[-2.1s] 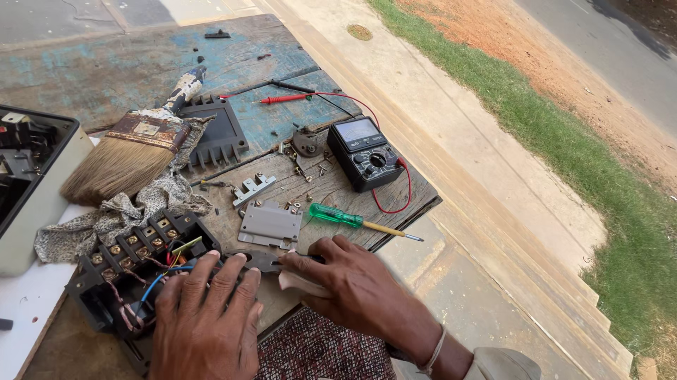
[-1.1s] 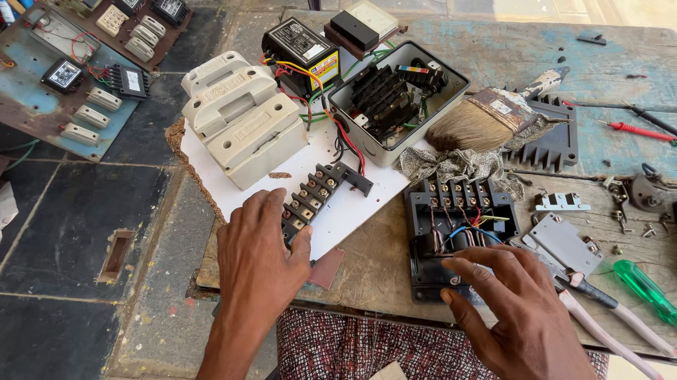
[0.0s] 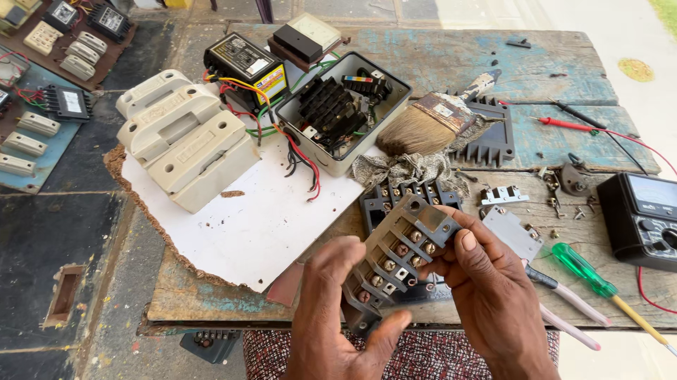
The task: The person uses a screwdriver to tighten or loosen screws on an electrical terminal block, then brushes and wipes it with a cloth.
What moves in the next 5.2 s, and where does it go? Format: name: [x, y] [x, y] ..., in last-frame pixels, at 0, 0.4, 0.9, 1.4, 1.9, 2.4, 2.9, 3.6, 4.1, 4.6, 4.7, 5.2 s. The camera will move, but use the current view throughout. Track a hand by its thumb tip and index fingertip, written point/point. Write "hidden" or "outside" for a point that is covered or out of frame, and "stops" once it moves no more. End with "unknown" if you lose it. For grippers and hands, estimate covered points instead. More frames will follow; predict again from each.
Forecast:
grey terminal block with screws: [396, 259] [426, 295] [433, 262] [380, 239] [343, 227] [333, 215] [329, 200] [335, 204] [336, 201] [335, 209] [341, 208] [433, 189]
green-handled screwdriver with yellow shaft: [611, 296] [611, 296] [582, 271] [536, 260] [477, 247] [462, 251] [450, 262] [444, 270] [437, 272] [441, 276] [433, 277] [475, 295]
left hand: [401, 315]/[354, 247] [411, 270]/[429, 252] [389, 231]/[428, 226] [343, 204]/[379, 202] [314, 203]/[342, 194] [311, 195]/[335, 188] [318, 191]/[321, 220] [328, 193]/[325, 215] [330, 189]/[320, 217] [334, 199]/[329, 214] [339, 200]/[332, 211] [431, 188]/[401, 194]
right hand: [469, 237]/[437, 216] [476, 258]/[466, 224] [576, 278]/[592, 273] unknown

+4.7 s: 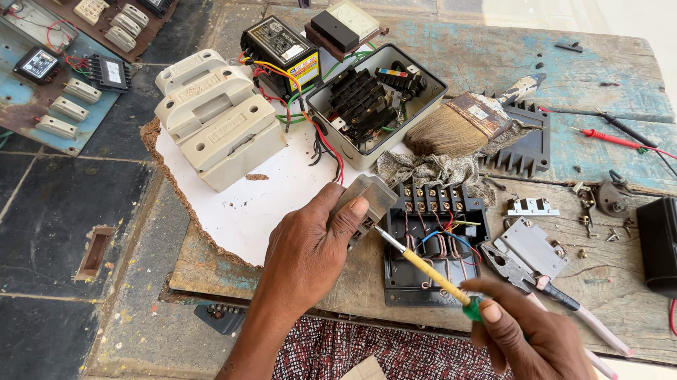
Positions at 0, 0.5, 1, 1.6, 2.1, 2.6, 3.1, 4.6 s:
grey terminal block with screws: [364, 208] [461, 200] [654, 207] [617, 205] [561, 170] [561, 172] [559, 176] [576, 181]
green-handled screwdriver with yellow shaft: [450, 288] [492, 313] [628, 331] [602, 314] [578, 278] [588, 282] [563, 283] [562, 288]
left hand: [363, 199]/[354, 208] [463, 199]/[429, 201] outside/[617, 202] [634, 205]/[581, 198] [580, 165]/[537, 163] [576, 173]/[539, 162] [574, 177]/[534, 167] [593, 183]/[545, 183]
right hand: [475, 311]/[484, 282] [522, 347]/[502, 338] [652, 365]/[649, 355] [608, 340]/[623, 334] [598, 302]/[591, 298] [607, 306]/[604, 302] [578, 302]/[562, 295] [578, 314]/[565, 305]

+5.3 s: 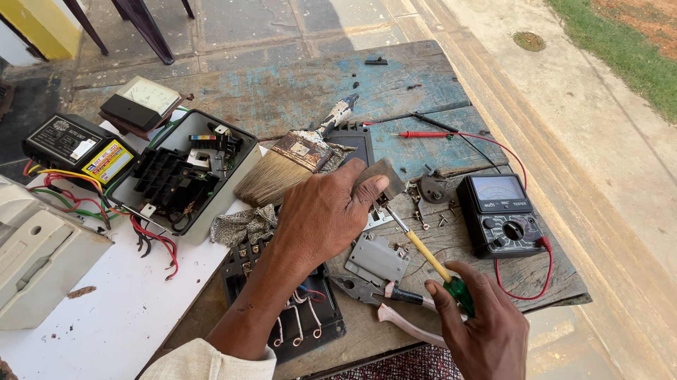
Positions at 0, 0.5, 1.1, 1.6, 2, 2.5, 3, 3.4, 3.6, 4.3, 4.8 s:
grey terminal block with screws: [379, 184] [382, 187] [399, 199] [401, 202] [402, 203] [402, 211] [400, 213] [395, 210] [393, 208] [363, 206] [360, 209]
green-handled screwdriver with yellow shaft: [435, 264] [436, 268] [450, 273] [456, 274] [447, 274] [453, 282] [456, 287] [456, 284] [453, 284] [444, 275] [437, 274]
left hand: [386, 182]/[365, 184] [389, 184]/[368, 193] [406, 204]/[383, 203] [409, 209]/[383, 204] [412, 218]/[385, 213] [412, 235]/[387, 228] [411, 235]/[385, 229] [406, 219]/[379, 220] [404, 213]/[381, 213] [364, 177]/[382, 183] [361, 179]/[374, 187]
right hand: [440, 286]/[450, 274] [450, 287]/[449, 280] [452, 298]/[466, 286] [459, 294]/[474, 286] [452, 292]/[463, 282] [460, 296]/[467, 284] [471, 300]/[475, 290] [466, 301]/[475, 292] [462, 296]/[467, 293] [466, 303]/[460, 284] [445, 299]/[448, 275]

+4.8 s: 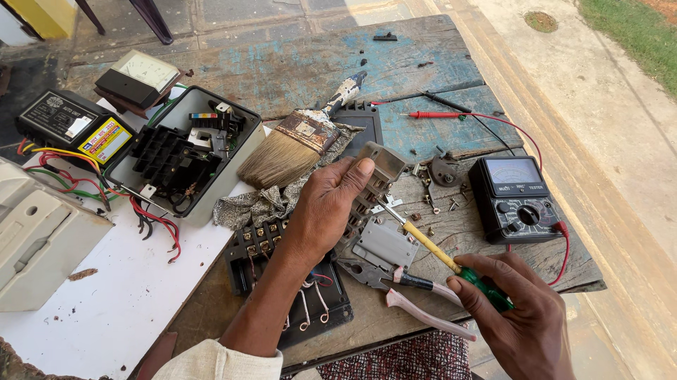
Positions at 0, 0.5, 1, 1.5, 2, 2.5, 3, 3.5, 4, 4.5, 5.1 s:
grey terminal block with screws: [369, 192] [370, 189] [382, 183] [383, 178] [384, 176] [386, 174] [386, 177] [387, 179] stops
left hand: [371, 161]/[383, 170] [369, 159]/[388, 164] [379, 163]/[380, 172] [384, 163]/[372, 180] [387, 166]/[373, 178] [388, 166]/[374, 184] [387, 171]/[374, 184] [389, 169]/[378, 181] [391, 170]/[379, 184] [392, 173]/[379, 186] [391, 172]/[380, 180]
right hand: [455, 285]/[458, 261] [463, 286]/[472, 263] [473, 281]/[467, 264] [447, 289]/[474, 260] [448, 280]/[449, 270] [455, 285]/[467, 270] [448, 292]/[468, 275] [452, 284]/[455, 278] [448, 294]/[457, 276] [445, 290]/[464, 272] [449, 296]/[472, 274]

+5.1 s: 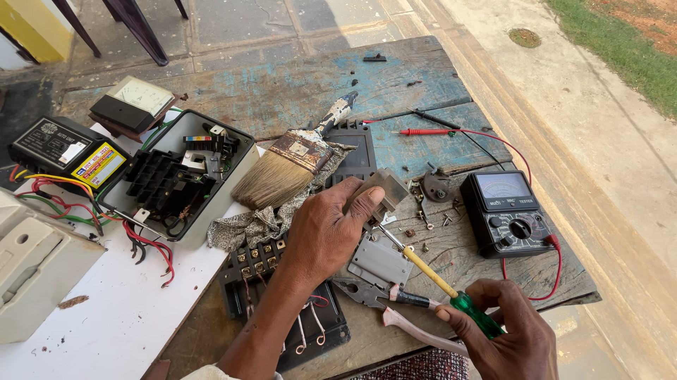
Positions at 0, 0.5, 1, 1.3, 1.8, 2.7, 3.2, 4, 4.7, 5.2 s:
grey terminal block with screws: [380, 199] [380, 199] [380, 199] [381, 198] [382, 200] [380, 199] [382, 202] [366, 200] [351, 209] [367, 199]
green-handled screwdriver with yellow shaft: [440, 283] [433, 281] [433, 284] [436, 285] [427, 285] [430, 279] [442, 282] [447, 285] [423, 281] [435, 281]
left hand: [379, 190]/[369, 197] [381, 191]/[371, 202] [381, 190]/[372, 201] [382, 191]/[372, 204] [383, 190]/[371, 202] [380, 187]/[372, 196] [384, 190]/[375, 202] [364, 178]/[375, 181] [343, 175]/[365, 172] [364, 182]/[366, 186]
right hand: [443, 311]/[465, 287] [449, 303]/[453, 291] [447, 307]/[455, 288] [452, 304]/[457, 288] [447, 306]/[444, 296] [448, 302]/[446, 291] [451, 299]/[460, 288] [464, 301]/[472, 292] [436, 296]/[445, 284] [445, 301]/[465, 271]

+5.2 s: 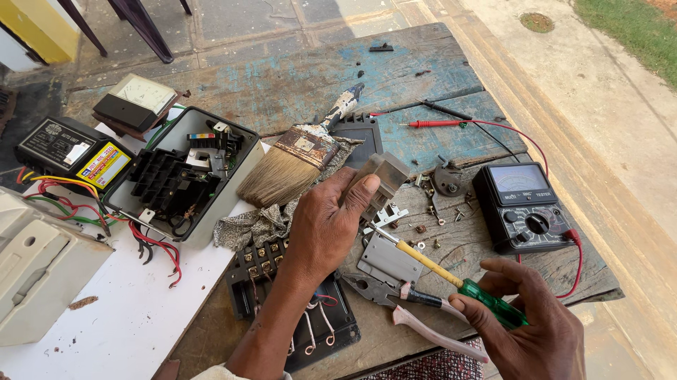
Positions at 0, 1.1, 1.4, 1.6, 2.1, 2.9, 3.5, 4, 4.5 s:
green-handled screwdriver with yellow shaft: [446, 275] [428, 278] [430, 277] [436, 278] [434, 283] [430, 278] [436, 278] stops
left hand: [372, 175]/[374, 180] [381, 176]/[373, 182] [382, 176]/[377, 180] [379, 176]/[375, 178] [378, 178]/[376, 178] [380, 176]/[379, 180] [380, 177]/[378, 178] [381, 178]/[380, 180] [394, 196]/[389, 187]
right hand: [457, 296]/[478, 264] [449, 297]/[450, 296] [458, 294]/[455, 293] [449, 301]/[465, 278] [445, 301]/[457, 292] [448, 307]/[457, 286] [451, 307]/[462, 278] [448, 309]/[462, 284] [462, 301]/[461, 295]

